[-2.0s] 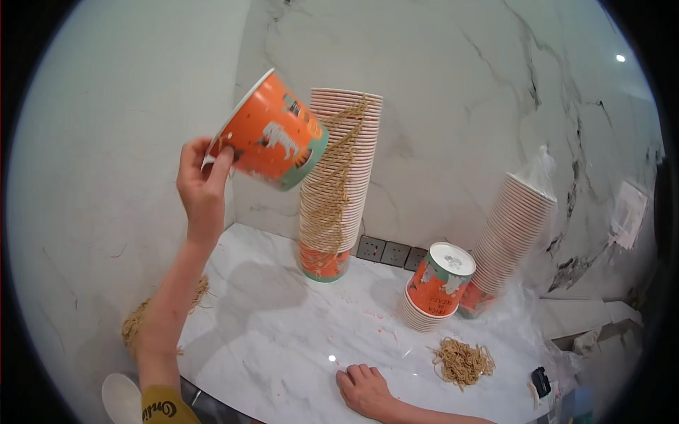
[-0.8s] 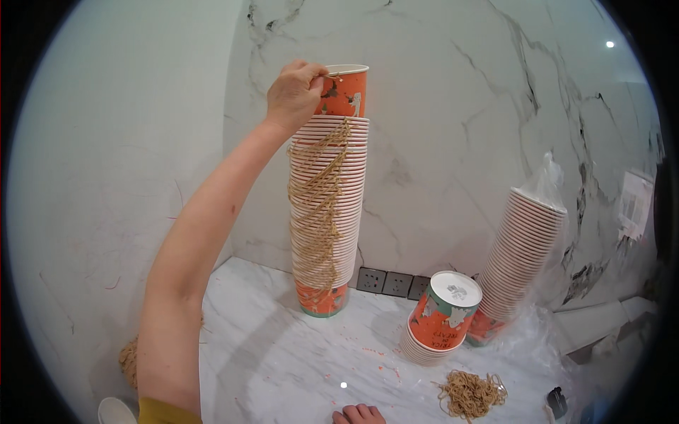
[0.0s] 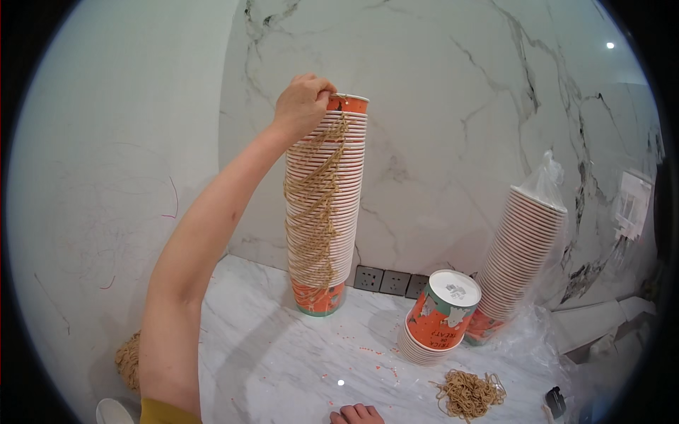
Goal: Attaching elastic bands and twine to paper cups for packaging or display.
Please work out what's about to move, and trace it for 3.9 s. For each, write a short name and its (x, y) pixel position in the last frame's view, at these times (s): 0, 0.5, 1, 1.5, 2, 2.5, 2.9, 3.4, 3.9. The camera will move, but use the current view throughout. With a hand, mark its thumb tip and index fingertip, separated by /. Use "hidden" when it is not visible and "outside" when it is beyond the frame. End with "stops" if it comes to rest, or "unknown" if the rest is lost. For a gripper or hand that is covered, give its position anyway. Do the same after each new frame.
orange paper cup with twine handle: (344, 105) (343, 108) (341, 108) (355, 111) (327, 107) (334, 108) (326, 106) stops
left hand: (324, 92)/(331, 95) (321, 98)/(327, 100) (317, 101)/(321, 101) (345, 115)/(342, 120) (293, 112)/(298, 104) (318, 101)/(316, 99) (280, 105)/(281, 106) (281, 118)/(280, 120) (275, 96)/(277, 94)

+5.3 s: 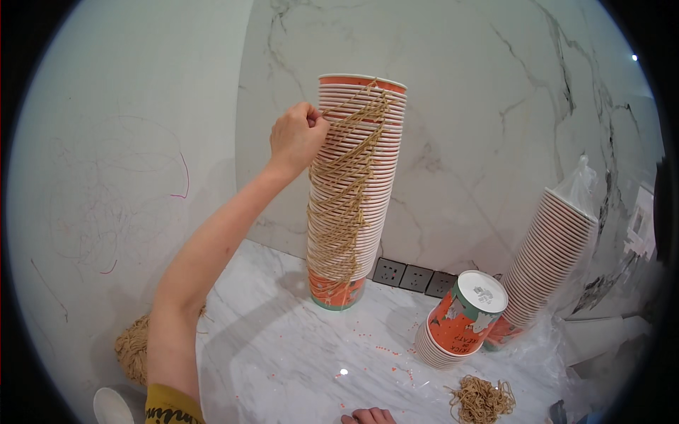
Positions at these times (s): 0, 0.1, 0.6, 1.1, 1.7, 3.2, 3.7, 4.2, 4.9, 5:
left hand: (319, 122)/(313, 124) (318, 123)/(314, 124) (322, 118)/(315, 118) (322, 117)/(318, 118) (330, 120)/(324, 117) (389, 222)/(405, 205) (360, 285)/(365, 264) (350, 80)/(356, 69) (342, 75)/(342, 78) (346, 72)/(345, 74)

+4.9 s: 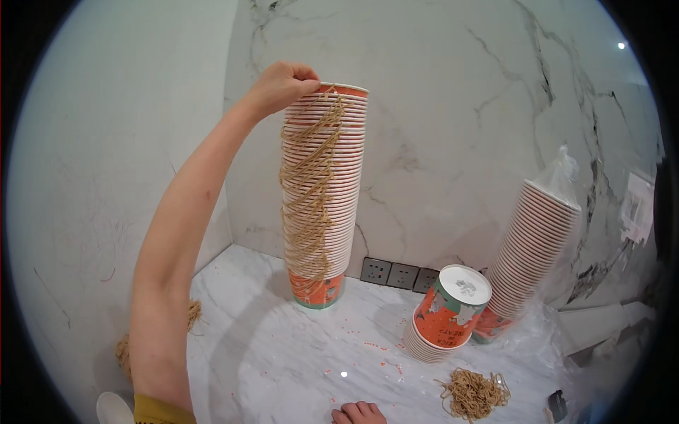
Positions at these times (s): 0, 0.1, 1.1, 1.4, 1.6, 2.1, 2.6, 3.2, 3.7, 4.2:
orange paper cup with twine handle: (334, 90) (335, 90) (337, 92) (326, 87) (326, 87) (324, 77) hidden hidden hidden hidden
tall stack of paper cups with twine handles: (321, 199) (321, 199) (321, 199) (321, 199) (321, 199) (318, 192) (279, 194) (285, 207) stops
left hand: (315, 84)/(315, 87) (318, 81)/(319, 83) (319, 90)/(323, 89) (365, 200)/(378, 189) (360, 289)/(366, 278) (332, 277)/(336, 266) (307, 286)/(308, 274) (406, 307)/(411, 287) (440, 310)/(452, 290) (431, 294)/(429, 274)
right hand: outside/(336, 414) outside/(335, 414) outside/(335, 416) outside/(336, 416) outside/(335, 417) outside/(337, 415) outside/(336, 417) outside/(337, 415) (334, 423)/(332, 413) (390, 388)/(390, 383)

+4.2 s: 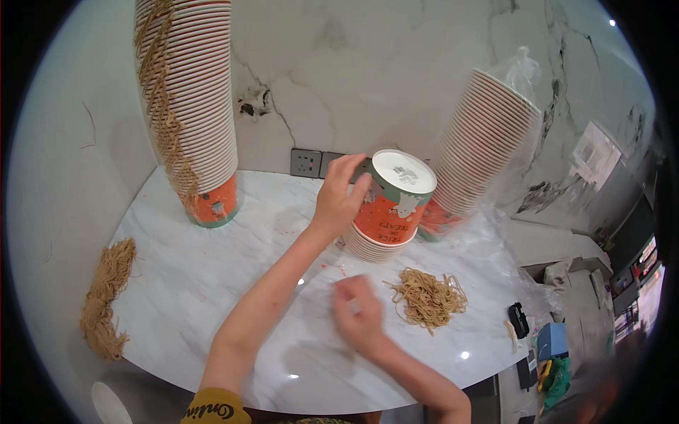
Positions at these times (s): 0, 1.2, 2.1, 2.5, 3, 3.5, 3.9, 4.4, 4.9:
orange trick-or-treat paper cup: (393, 198) (384, 205) (389, 199) (394, 191) (399, 173) (379, 172) (360, 142) (354, 135) (359, 142)
short stack of orange paper cups: (375, 246) (361, 254) (363, 251) (363, 251) (368, 250) (365, 248) (368, 229) (381, 212) (379, 217)
left hand: (369, 182)/(365, 160) (350, 187)/(351, 185) (359, 190)/(359, 175) (368, 194)/(360, 165) (389, 221)/(357, 146) (367, 191)/(347, 156) (348, 170)/(321, 133) (301, 149)/(322, 136) (292, 139)/(339, 141)
right hand: (337, 295)/(336, 289) (408, 235)/(413, 222) (408, 231)/(419, 215) (417, 229)/(433, 212) (407, 234)/(450, 205) (391, 243)/(437, 209) (370, 260)/(364, 236) (361, 263)/(359, 247) (375, 244)/(387, 216)

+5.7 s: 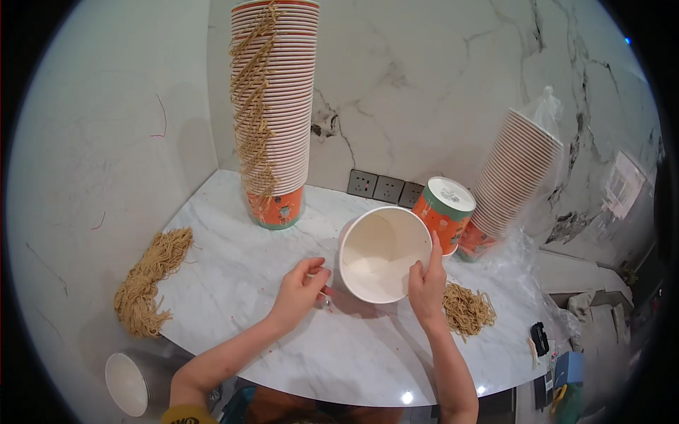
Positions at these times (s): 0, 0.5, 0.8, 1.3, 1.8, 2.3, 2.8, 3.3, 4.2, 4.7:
orange trick-or-treat paper cup: (383, 255) (374, 250) (353, 255) (359, 251) (357, 251) (358, 246) (355, 252) stops
left hand: (327, 273)/(331, 270) (359, 297)/(369, 286) (332, 286)/(343, 281) (340, 295)/(347, 285) (333, 290)/(342, 276) (332, 286)/(340, 278) (327, 291)/(331, 284) (324, 287)/(329, 278) (329, 285)/(339, 278) (331, 284)/(339, 276)
right hand: (420, 262)/(434, 232) (407, 268)/(413, 241) (384, 282)/(383, 256) (361, 300)/(356, 285) (366, 294)/(367, 287) (377, 289)/(378, 280) (372, 294)/(382, 282) (382, 287)/(385, 275) (373, 291)/(372, 282) (376, 287)/(375, 278)

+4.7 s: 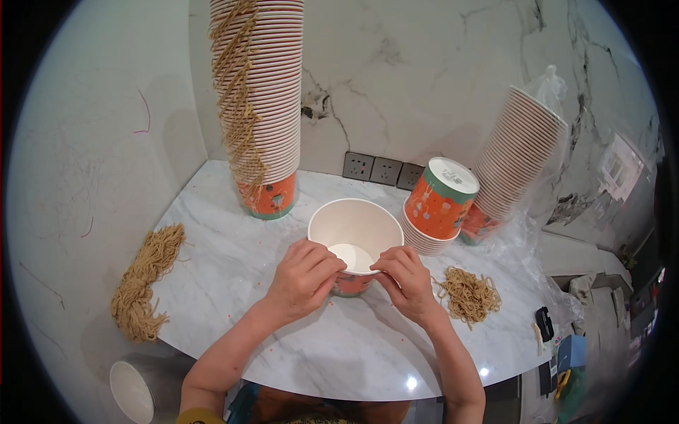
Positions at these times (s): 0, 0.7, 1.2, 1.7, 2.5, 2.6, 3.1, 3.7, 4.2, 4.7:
orange trick-or-treat paper cup: (354, 245) (357, 246) (362, 237) (345, 227) (367, 243) (373, 239) (349, 237) (358, 223) (355, 219) (359, 217)
left hand: (331, 276)/(339, 268) (338, 283)/(341, 272) (322, 253)/(320, 252) (336, 273)/(332, 265) (334, 288)/(334, 280) (336, 286)/(335, 282) (324, 258)/(325, 247) (322, 272)/(338, 264) (318, 270)/(335, 260) (320, 270)/(333, 256)
right hand: (378, 277)/(377, 267) (369, 281)/(368, 266) (388, 261)/(407, 228) (370, 272)/(394, 233) (416, 245)/(422, 227) (411, 247)/(422, 223) (373, 272)/(389, 234) (405, 250)/(407, 237) (396, 254)/(400, 243) (391, 257)/(401, 245)

